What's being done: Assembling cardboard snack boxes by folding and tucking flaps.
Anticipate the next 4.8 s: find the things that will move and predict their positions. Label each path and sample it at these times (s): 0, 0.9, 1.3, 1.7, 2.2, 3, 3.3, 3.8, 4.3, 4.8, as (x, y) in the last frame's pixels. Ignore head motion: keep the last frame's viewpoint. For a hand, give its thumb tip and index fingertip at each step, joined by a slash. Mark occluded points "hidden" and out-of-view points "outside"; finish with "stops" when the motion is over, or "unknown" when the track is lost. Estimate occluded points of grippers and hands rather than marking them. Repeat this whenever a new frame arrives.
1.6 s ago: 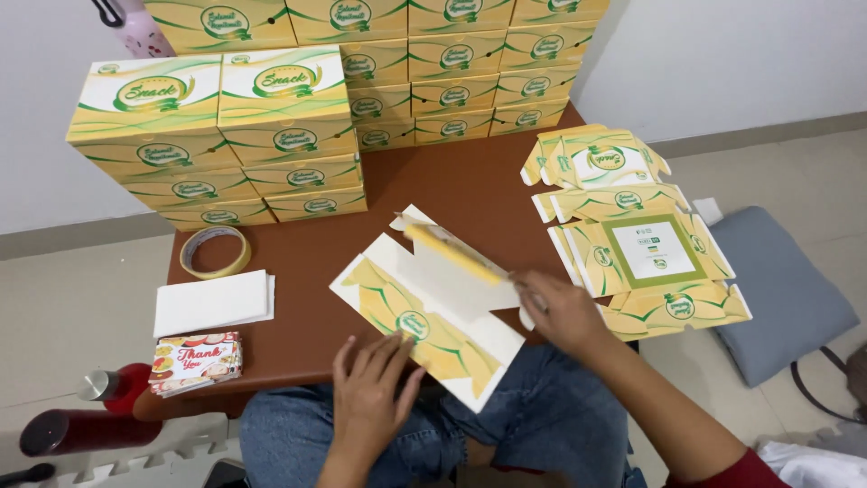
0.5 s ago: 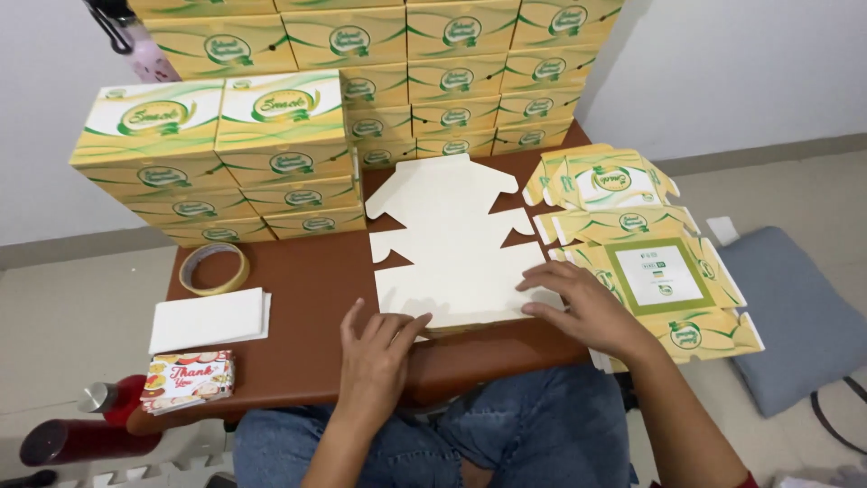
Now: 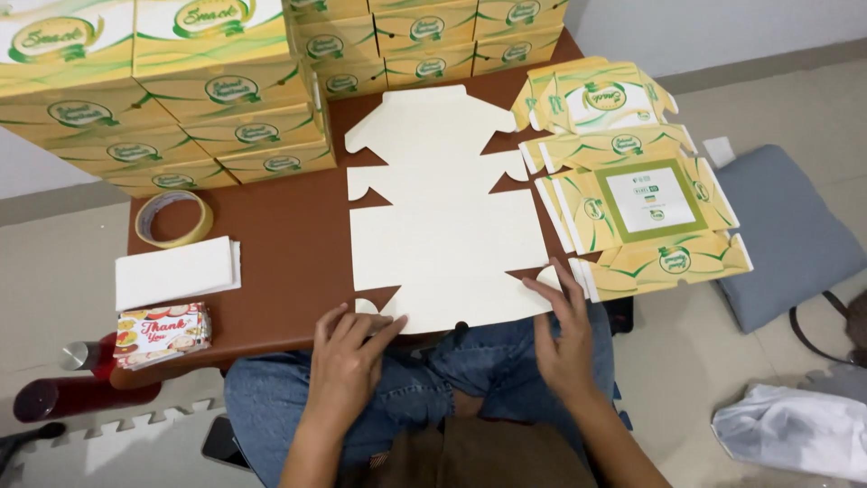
left hand: (380, 344)/(402, 318) (394, 319)/(381, 298) (428, 311)/(416, 298) (418, 308)/(386, 285) (421, 310)/(387, 282) (425, 306)/(420, 254) (439, 296)/(433, 230) (433, 248)/(435, 237) (427, 234)/(407, 183) (408, 190)/(402, 159)
right hand: (537, 316)/(525, 284) (509, 314)/(485, 292) (493, 303)/(493, 285) (491, 301)/(517, 271) (491, 291)/(488, 248) (479, 234)/(477, 204) (474, 230)/(473, 202) (468, 205)/(469, 181) (449, 202)/(455, 182) (475, 178)/(466, 166)

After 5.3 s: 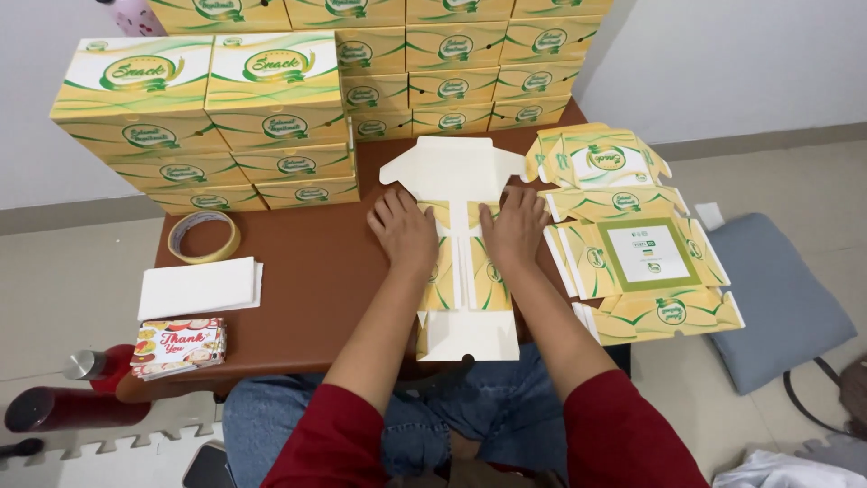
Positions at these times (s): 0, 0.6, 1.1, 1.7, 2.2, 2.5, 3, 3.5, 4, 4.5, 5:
yellow and green cardboard snack box: (461, 244) (465, 248) (456, 258) (472, 260) (479, 261) (495, 270) (458, 256) (460, 272) (435, 269) stops
left hand: (431, 211)/(404, 195) (431, 209)/(420, 183) (433, 181)/(442, 156) (430, 184)/(426, 171) (433, 199)/(424, 190) (421, 267)/(411, 253) (413, 352)/(406, 314) (208, 248)/(139, 240) (170, 247)/(109, 218) (458, 332)/(447, 284) (469, 298)/(463, 300)
right hand: (484, 208)/(507, 194) (476, 176)/(479, 158) (481, 168)/(478, 155) (522, 380)/(552, 315) (546, 355)/(549, 329) (601, 329)/(598, 314) (565, 233)/(561, 215) (570, 227)/(563, 216) (538, 208)/(535, 187) (568, 293)/(564, 283) (568, 289)/(565, 289)

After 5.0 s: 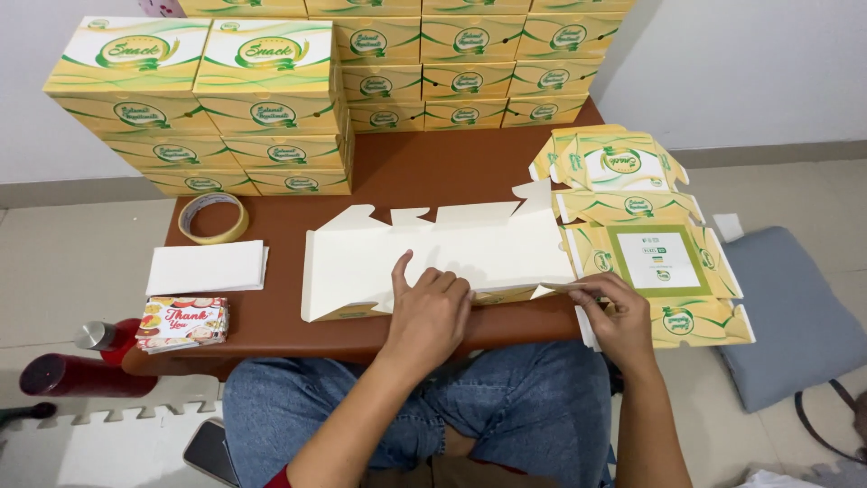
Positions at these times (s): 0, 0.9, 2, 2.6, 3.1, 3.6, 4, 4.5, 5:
yellow and green cardboard snack box: (436, 260) (433, 258) (481, 284) (428, 254) (431, 251) (436, 252) (440, 250) (440, 245) (441, 239)
left hand: (470, 292)/(464, 295) (489, 289)/(484, 291) (456, 361)/(462, 358) (421, 361)/(407, 320) (406, 346)/(403, 341) (417, 334)/(411, 325) (425, 325)/(422, 328) (418, 322)/(418, 321) (429, 325)/(427, 319)
right hand: (574, 290)/(570, 289) (550, 291)/(546, 288) (590, 337)/(575, 319) (437, 322)/(420, 315) (438, 319)/(438, 318) (441, 320)/(435, 315) (512, 283)/(509, 257) (494, 305)/(481, 294) (459, 321)/(439, 305)

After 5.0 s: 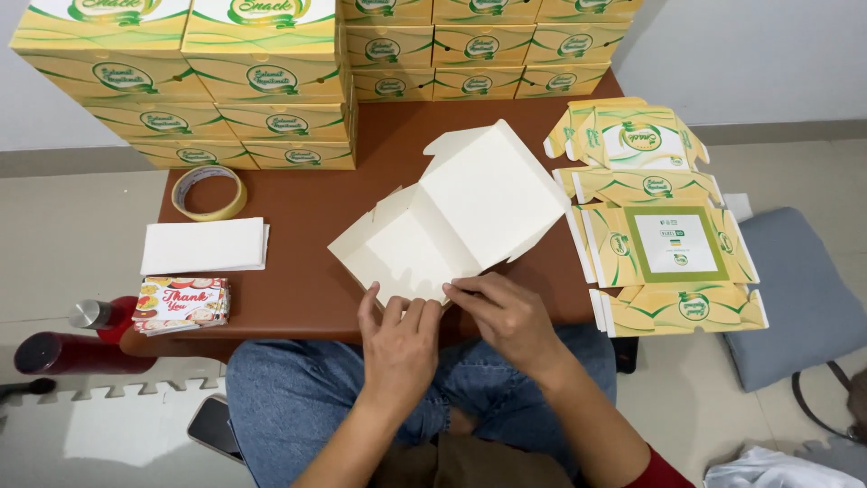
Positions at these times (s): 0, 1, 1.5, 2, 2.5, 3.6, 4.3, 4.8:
yellow and green cardboard snack box: (450, 220) (444, 228) (448, 231) (448, 229) (452, 232) (459, 213) (462, 202) (462, 202)
left hand: (436, 310)/(434, 303) (415, 283)/(421, 281) (426, 284)/(429, 285) (444, 296)/(452, 299) (447, 299)/(457, 308) (401, 295)/(405, 280) (226, 255)/(240, 246) (230, 260)/(244, 246)
right hand: (468, 305)/(447, 289) (464, 335)/(463, 327) (469, 310)/(474, 312) (461, 313)/(467, 315) (456, 314)/(461, 315) (496, 303)/(490, 283) (272, 260)/(254, 245) (274, 250)/(262, 249)

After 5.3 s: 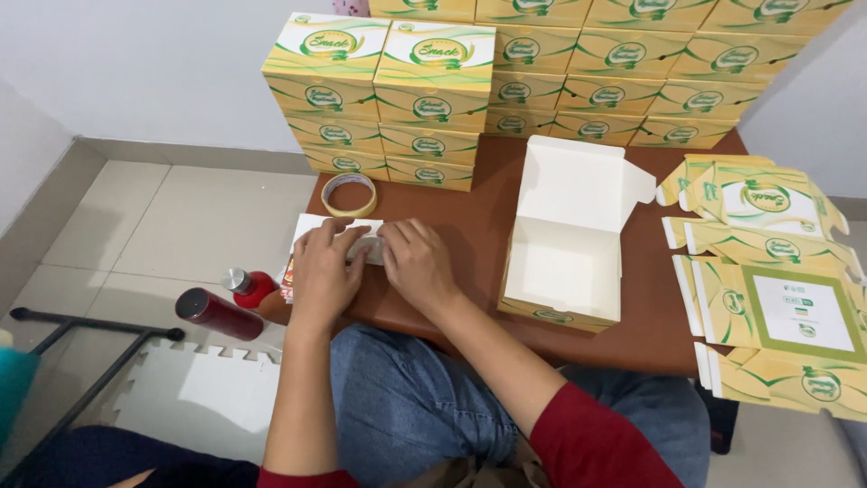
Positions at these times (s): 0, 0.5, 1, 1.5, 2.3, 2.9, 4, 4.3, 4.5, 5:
yellow and green cardboard snack box: (569, 241) (569, 241) (569, 241) (569, 241) (574, 276) (568, 277) (576, 281) (582, 280) (581, 282) (575, 280)
white paper sheet: (352, 239) (547, 250) (561, 251) (569, 262) (572, 280) hidden hidden hidden hidden hidden
left hand: (363, 255)/(366, 234) (496, 246)/(492, 200) (525, 266)/(535, 270) (538, 248)/(545, 242) (511, 251)/(515, 224) (508, 287)/(510, 244) (505, 301)/(531, 255) (533, 338)/(532, 290) (529, 320)/(534, 300) (523, 315)/(527, 307)
right hand: (389, 241)/(379, 235) (622, 250)/(599, 250) (598, 264)/(590, 269) (592, 223)/(597, 220) (654, 278)/(664, 242) (634, 312)/(630, 269) (643, 315)/(629, 270) (647, 344)/(653, 304) (634, 335)/(639, 317) (632, 334)/(633, 317)

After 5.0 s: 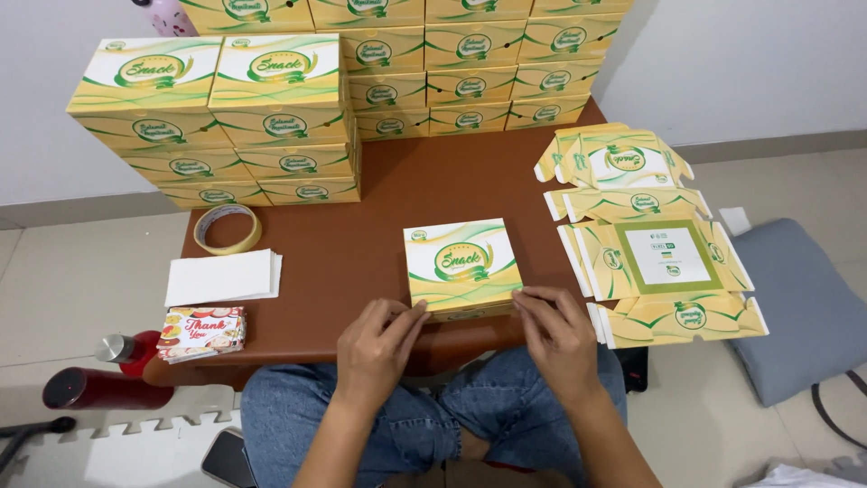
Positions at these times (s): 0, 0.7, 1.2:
yellow and green cardboard snack box: (462, 267) (447, 253) (153, 71)
left hand: (417, 312)/(419, 303) (398, 317)/(402, 290) (107, 136)/(67, 89)
right hand: (521, 308)/(518, 291) (503, 321)/(506, 286) (263, 154)/(226, 84)

